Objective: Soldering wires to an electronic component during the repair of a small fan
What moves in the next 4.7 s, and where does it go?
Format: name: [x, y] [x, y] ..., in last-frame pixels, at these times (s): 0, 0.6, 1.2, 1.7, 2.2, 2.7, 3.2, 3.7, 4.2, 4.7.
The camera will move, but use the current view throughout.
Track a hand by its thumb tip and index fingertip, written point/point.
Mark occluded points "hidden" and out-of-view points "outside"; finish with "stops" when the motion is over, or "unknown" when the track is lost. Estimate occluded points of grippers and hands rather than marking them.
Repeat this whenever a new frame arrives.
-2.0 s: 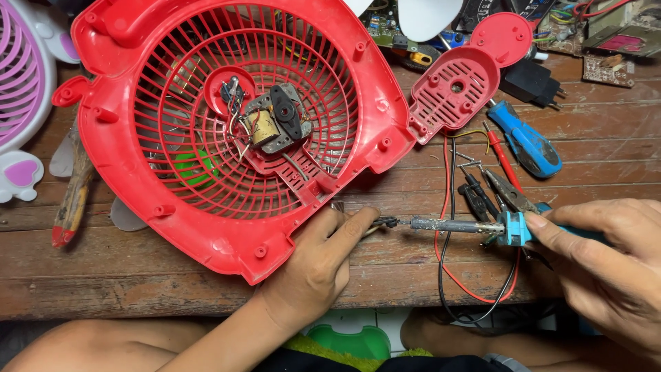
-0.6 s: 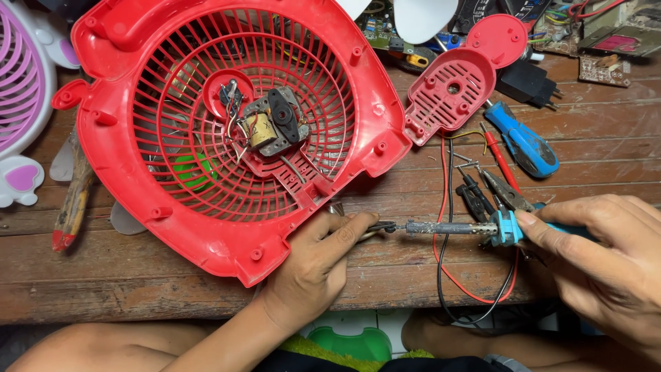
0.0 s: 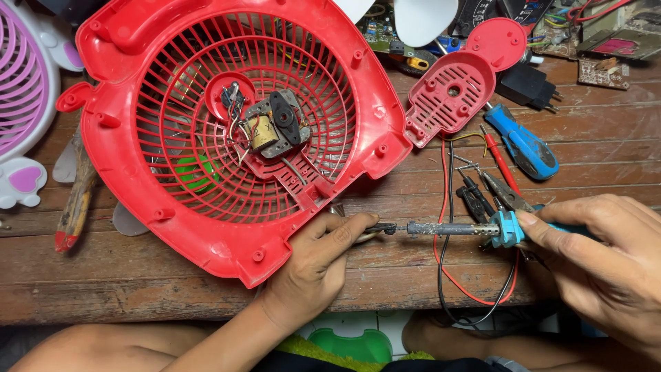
blue-handled soldering iron: [506, 228] [527, 219] [527, 222] [535, 220] [520, 226] [513, 228] [506, 229] [509, 229] [612, 199] [632, 186]
small black motor bearing bracket: [378, 228] [378, 226] [381, 223] [392, 228] [382, 224] [382, 227] [381, 228] [383, 233] stops
left hand: [339, 239]/[369, 216] [349, 233]/[370, 215] [380, 248]/[383, 213] [382, 255]/[396, 227] [333, 247]/[374, 213] [341, 237]/[375, 219] [341, 236]/[377, 222] [342, 238]/[378, 228] [352, 239]/[384, 224] [375, 248]/[384, 225]
right hand: [517, 247]/[521, 217] [537, 232]/[546, 213] [534, 235]/[545, 215] [542, 231]/[553, 209] [531, 238]/[537, 218] [522, 245]/[529, 220] [523, 242]/[519, 219] [526, 239]/[523, 219] [616, 211]/[614, 190] [633, 210]/outside

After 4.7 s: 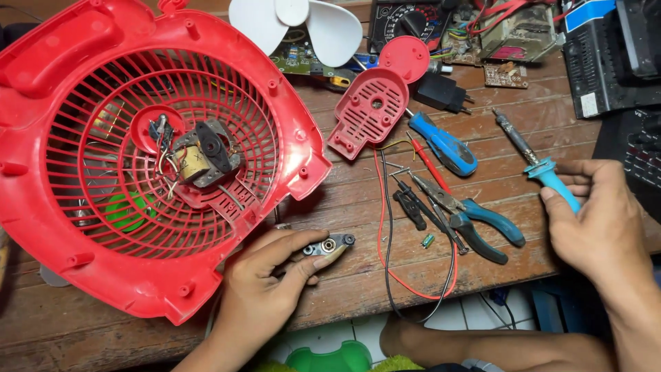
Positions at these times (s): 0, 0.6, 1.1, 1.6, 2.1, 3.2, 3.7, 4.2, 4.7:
blue-handled soldering iron: [541, 170] [527, 182] stops
small black motor bearing bracket: [328, 245] [328, 233] [326, 236] [328, 245] [331, 255] stops
blue-handled needle-nose pliers: [450, 205] [449, 207] [452, 205] [423, 255] [407, 251] [400, 259] [392, 265] [392, 264] [388, 257]
left hand: [319, 259]/[324, 236] [313, 244]/[318, 224] [305, 236]/[316, 212] [313, 246]/[320, 220] [314, 257]/[326, 233] [326, 259]/[328, 231] [316, 255]/[324, 238] [314, 250]/[321, 232] [323, 254]/[325, 238]
right hand: [549, 191]/[572, 169] [465, 246]/[481, 204] [476, 234]/[463, 190] [459, 257]/[427, 227] [442, 262]/[414, 219] [430, 256]/[411, 227] [422, 271]/[403, 239] [418, 277]/[402, 240] [414, 267]/[389, 231]

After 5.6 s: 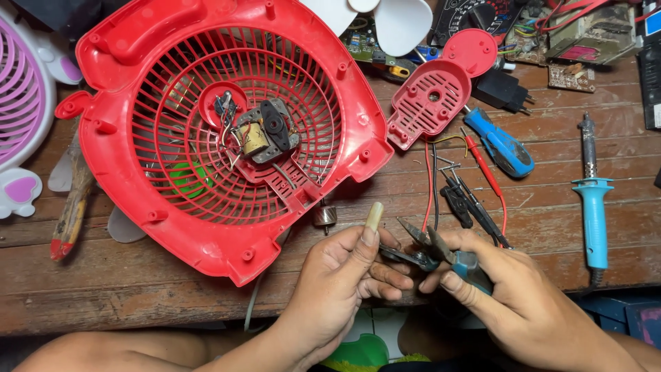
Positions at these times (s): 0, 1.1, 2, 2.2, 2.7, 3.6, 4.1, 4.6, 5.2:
small black motor bearing bracket: [407, 257] [388, 252] [379, 258] [382, 259] [383, 260] [382, 253] [384, 252] [382, 247] [382, 247]
blue-handled needle-nose pliers: [439, 249] [447, 248] [438, 272] [439, 269] [437, 271] [435, 264] [435, 264] [433, 258] [434, 256]
left hand: [374, 232]/[396, 245] [366, 229]/[382, 237] [363, 230]/[385, 245] [365, 230]/[385, 243] [367, 234]/[388, 245] [365, 225]/[385, 238] [367, 223]/[387, 234] [361, 220]/[383, 228] [361, 220]/[381, 228]
right hand: [443, 280]/[423, 242] [450, 278]/[428, 220] [446, 292]/[428, 255] [477, 277]/[431, 244] [467, 279]/[425, 249] [443, 275]/[425, 252] [435, 275]/[429, 253] [434, 268]/[426, 248] [436, 265]/[428, 245]

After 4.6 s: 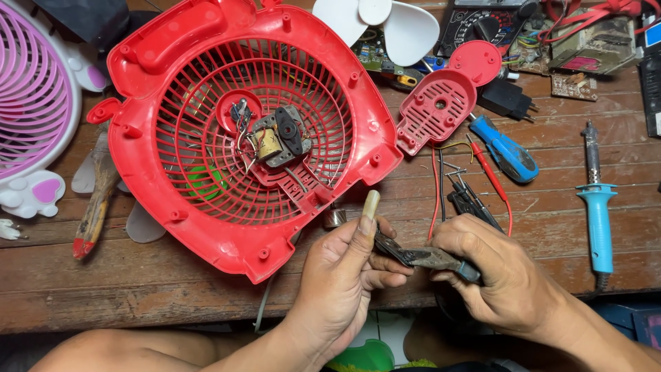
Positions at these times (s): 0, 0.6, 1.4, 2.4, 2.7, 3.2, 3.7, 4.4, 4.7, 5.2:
blue-handled soldering iron: [596, 193] [596, 193] [596, 193] [584, 196] [582, 205] [480, 232] [467, 233] [463, 232] stops
small black motor bearing bracket: [390, 248] [391, 248] [378, 230] [380, 227] [375, 225] stops
blue-handled needle-nose pliers: [440, 259] [441, 257] [502, 213] [484, 201] stops
left hand: [370, 221]/[391, 230] [370, 222]/[389, 230] [375, 235]/[376, 224] [360, 236]/[368, 222] [349, 240]/[366, 226] [360, 237]/[369, 227] [363, 236]/[370, 227] [365, 236]/[374, 228] [362, 239]/[370, 226] [358, 239]/[363, 224]
right hand: [441, 269]/[433, 249] [443, 266]/[435, 247] [505, 233]/[521, 203] [577, 215]/[606, 221] [598, 227]/[598, 198] [495, 238]/[487, 219] [486, 243]/[475, 220] [489, 240]/[473, 218] [493, 235]/[473, 218] [495, 232]/[473, 216]

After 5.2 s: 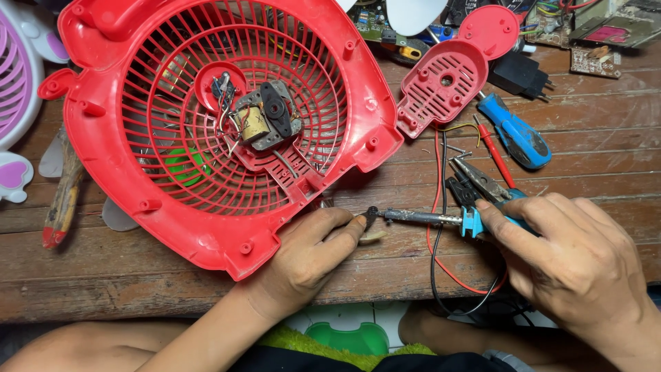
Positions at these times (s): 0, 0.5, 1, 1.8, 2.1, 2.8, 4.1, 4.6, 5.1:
blue-handled soldering iron: [471, 222] [472, 219] [498, 208] [488, 220] [484, 220] [482, 217] [485, 215] [487, 213] [511, 214]
left hand: [354, 232]/[360, 217] [340, 237]/[353, 228] [340, 233]/[350, 227] [340, 214]/[344, 223] [339, 215]/[343, 226] [340, 212]/[337, 234] [338, 212]/[335, 235] [338, 216]/[347, 220] [334, 235]/[353, 237]
right hand: [504, 226]/[481, 207] [506, 224]/[481, 203] [505, 214]/[512, 197] [510, 218]/[495, 204] [513, 216]/[491, 203] [520, 220]/[490, 203] [519, 222]/[494, 204] [504, 219]/[498, 202] [521, 223]/[520, 207]

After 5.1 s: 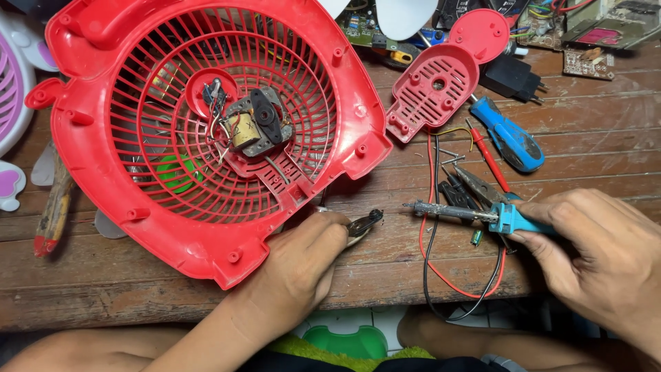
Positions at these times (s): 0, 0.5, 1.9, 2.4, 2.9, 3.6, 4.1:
blue-handled soldering iron: [504, 218] [495, 227] [474, 231] [475, 230] [475, 230] [472, 233] [486, 230]
left hand: [326, 241]/[345, 243] [339, 234]/[354, 222] [356, 228]/[344, 249] [352, 229]/[342, 246] [350, 233]/[338, 250] [346, 236]/[339, 246] [340, 249]/[353, 227]
right hand: [515, 227]/[514, 211] [503, 239]/[509, 217] [509, 241]/[483, 218] [506, 236]/[486, 219] [504, 232]/[482, 215] [495, 237]/[483, 222] [503, 228]/[498, 216]

